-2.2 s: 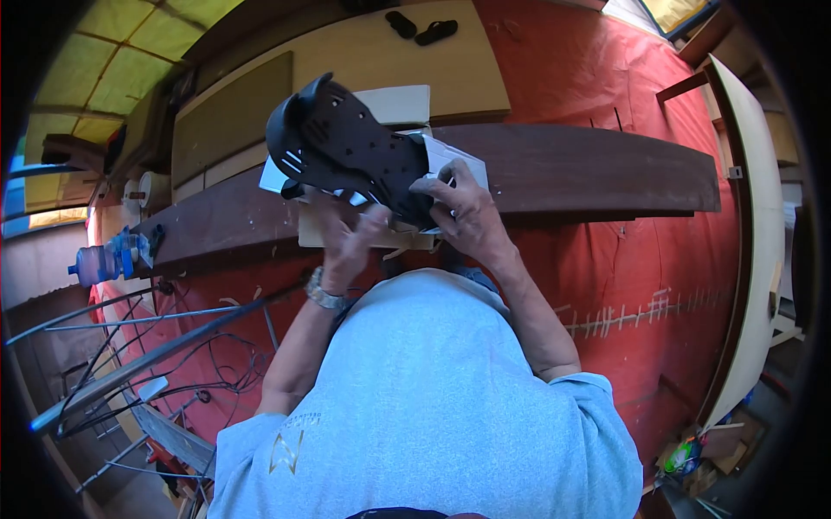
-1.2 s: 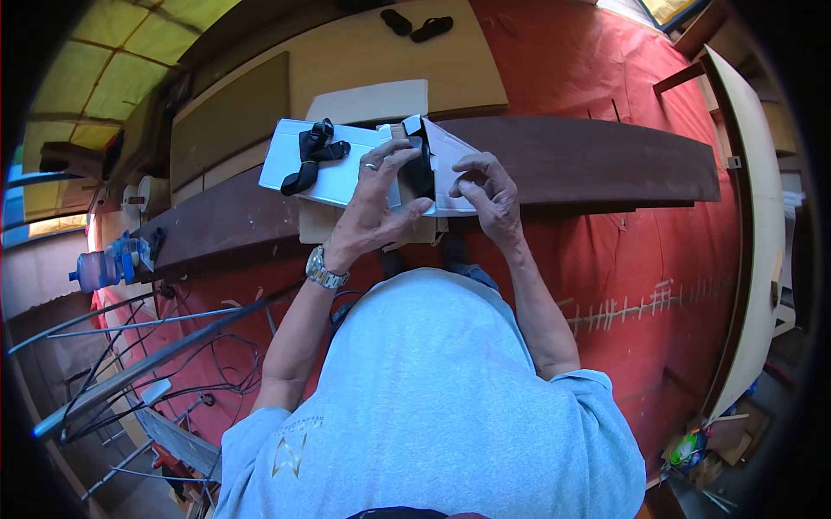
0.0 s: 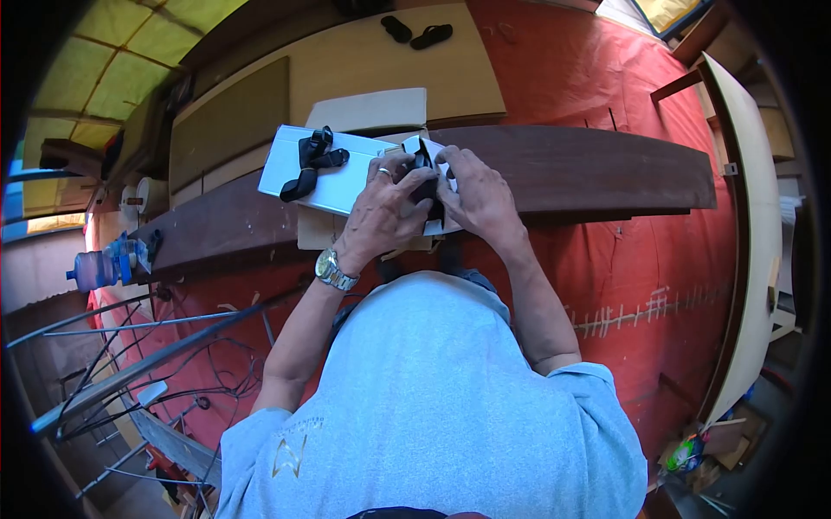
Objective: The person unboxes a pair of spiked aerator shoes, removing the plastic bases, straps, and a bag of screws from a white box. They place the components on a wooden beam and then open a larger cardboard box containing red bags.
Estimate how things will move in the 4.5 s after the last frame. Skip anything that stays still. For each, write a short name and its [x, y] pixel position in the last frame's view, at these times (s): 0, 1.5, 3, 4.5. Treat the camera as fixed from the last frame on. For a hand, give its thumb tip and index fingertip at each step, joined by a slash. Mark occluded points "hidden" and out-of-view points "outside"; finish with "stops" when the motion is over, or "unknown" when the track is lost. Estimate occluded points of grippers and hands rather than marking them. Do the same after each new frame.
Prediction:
black plastic aerator shoe bases: [423, 175] hidden hidden [358, 176]
white shoe box with open end flap: [438, 182] [437, 143] [455, 160] [510, 185]
left hand: [423, 206]/[434, 171] [356, 203]/[343, 168] [366, 177]/[371, 153] [304, 172]/[305, 158]
right hand: [441, 178]/[443, 162] [523, 116]/[520, 47] [516, 228]/[592, 151] [669, 215]/[665, 169]

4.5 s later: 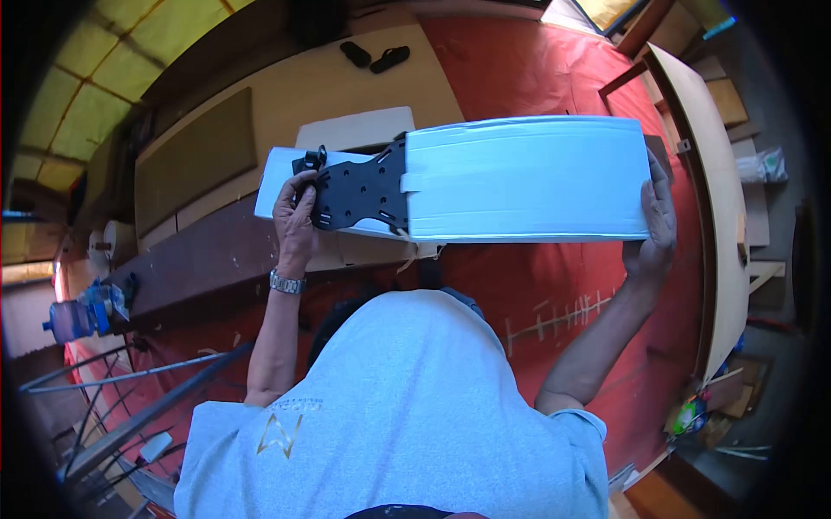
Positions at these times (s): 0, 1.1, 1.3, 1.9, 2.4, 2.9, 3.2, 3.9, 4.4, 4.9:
black plastic aerator shoe bases: [364, 191] [331, 204] [331, 205] [329, 197] [325, 187] [328, 181] [328, 181] [328, 181] [328, 181] [335, 179]
white shoe box with open end flap: [525, 179] [503, 193] [505, 192] [496, 203] [494, 204] [490, 207] stops
clear bag of screws: hidden hidden [413, 210] [413, 210] [413, 210] [421, 208] [416, 209] [403, 213] [366, 189] [333, 184]
left hand: [312, 188]/[313, 174] [252, 200]/[253, 188] [253, 206]/[255, 195] [252, 190]/[253, 178] [308, 183]/[299, 163] [419, 219]/[412, 181] [422, 211]/[413, 196] [390, 207]/[381, 206] [342, 186]/[340, 189] [300, 179]/[277, 170]
right hand: [654, 181]/[643, 150] [600, 186]/[596, 160] [604, 187]/[591, 165] [570, 215]/[555, 203] [571, 216]/[556, 202] [563, 219]/[549, 207] [561, 219]/[547, 207] stops

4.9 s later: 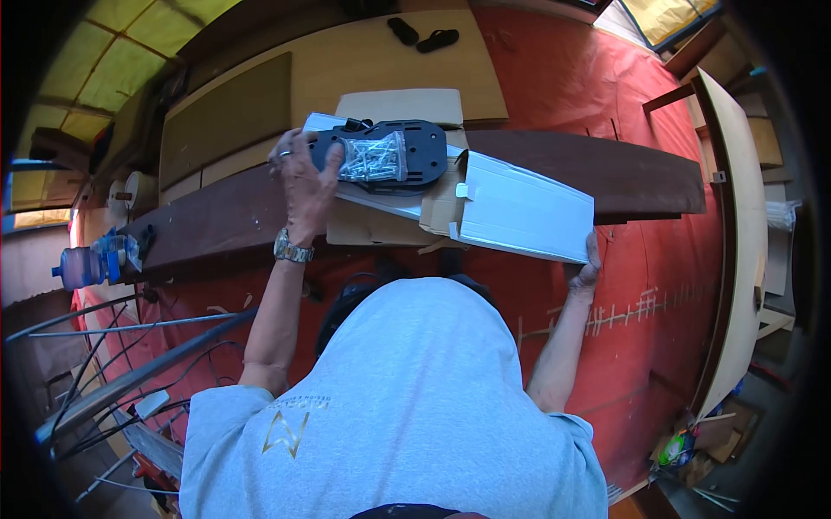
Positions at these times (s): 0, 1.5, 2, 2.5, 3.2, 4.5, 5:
black plastic aerator shoe bases: [374, 153] [393, 183] [429, 184] [440, 194] hidden hidden hidden
white shoe box with open end flap: [523, 205] [512, 204] [510, 205] [501, 205] [485, 181] stops
black straps: [357, 126] [357, 126] [357, 126] [357, 126] [357, 126] [472, 161] [451, 160]
clear bag of screws: [371, 158] [423, 202] [440, 202] hidden hidden hidden hidden
left hand: [337, 149]/[313, 136] [379, 177]/[360, 161] [437, 209]/[408, 150] [446, 224]/[430, 178] [461, 197]/[451, 155] [459, 153]/[454, 137] [446, 159]/[458, 139]
right hand: [593, 235]/[583, 219] [586, 231]/[576, 214] [581, 235]/[572, 220] [564, 235]/[555, 222] [537, 209]/[516, 199] [521, 199]/[502, 194] [526, 197]/[512, 190]

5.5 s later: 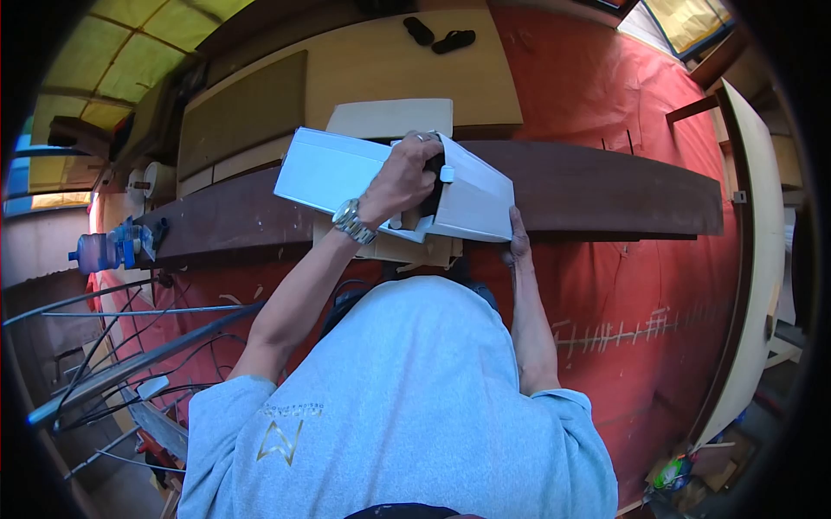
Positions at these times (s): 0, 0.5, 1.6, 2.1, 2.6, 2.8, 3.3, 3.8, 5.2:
white shoe box with open end flap: [470, 191] [472, 190] [359, 182] [358, 193] [384, 222] [454, 206] [562, 196] [562, 195] [570, 202]
white shoe box: [338, 174] [338, 174] [338, 174] [356, 152] [369, 148] [439, 138] [550, 218] [562, 234] [562, 234]
black straps: [434, 175] [419, 165] hidden hidden hidden hidden hidden hidden hidden
red plastic packets: hidden hidden hidden hidden hidden hidden [380, 180] [380, 180] [391, 202]
left hand: [431, 168]/[443, 152] [424, 185]/[421, 163] [270, 157]/[254, 139] [279, 182]/[291, 171] [285, 224]/[287, 180] [380, 204]/[359, 167] [532, 225]/[515, 197] [399, 236]/[386, 216] [314, 262]/[277, 238]
right hand: [513, 205]/[501, 198] [525, 203]/[516, 194] [430, 211]/[445, 189] [418, 221]/[445, 204] [480, 249]/[483, 228] [544, 232]/[546, 214] [606, 224]/[610, 218] [530, 188]/[539, 170] [396, 243]/[391, 196]

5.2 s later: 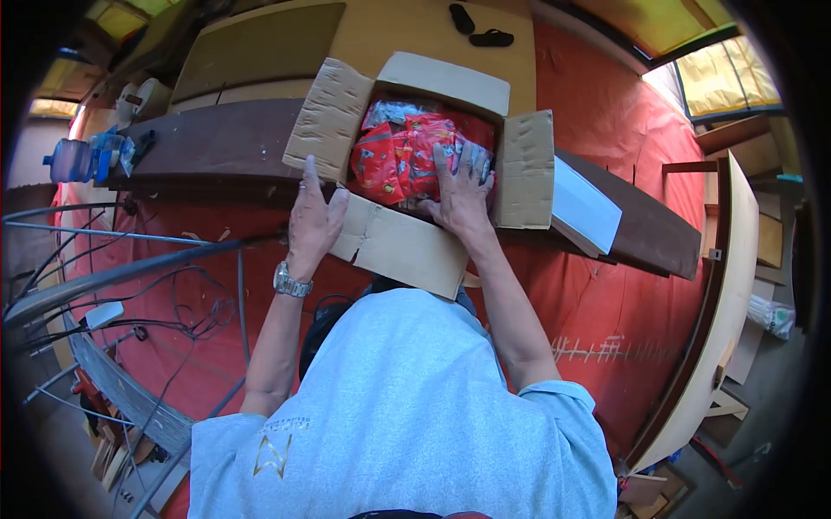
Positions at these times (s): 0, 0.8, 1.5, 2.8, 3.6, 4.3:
large brown cardboard box: [419, 169] [426, 168] [453, 166] [429, 147] [505, 277] [505, 277]
red plastic packets: [441, 153] [472, 148] [456, 161] [456, 161] [456, 161] hidden
left hand: [343, 192]/[306, 157] [358, 218]/[328, 167] [321, 181]/[334, 168] [376, 146]/[351, 115] [530, 407]/[555, 405] [493, 463]/[479, 466]
right hand: [427, 198]/[439, 149] [485, 137]/[486, 122] [452, 243]/[454, 219] [544, 267]/[530, 253] [515, 367]/[525, 351] [428, 423]/[432, 421]

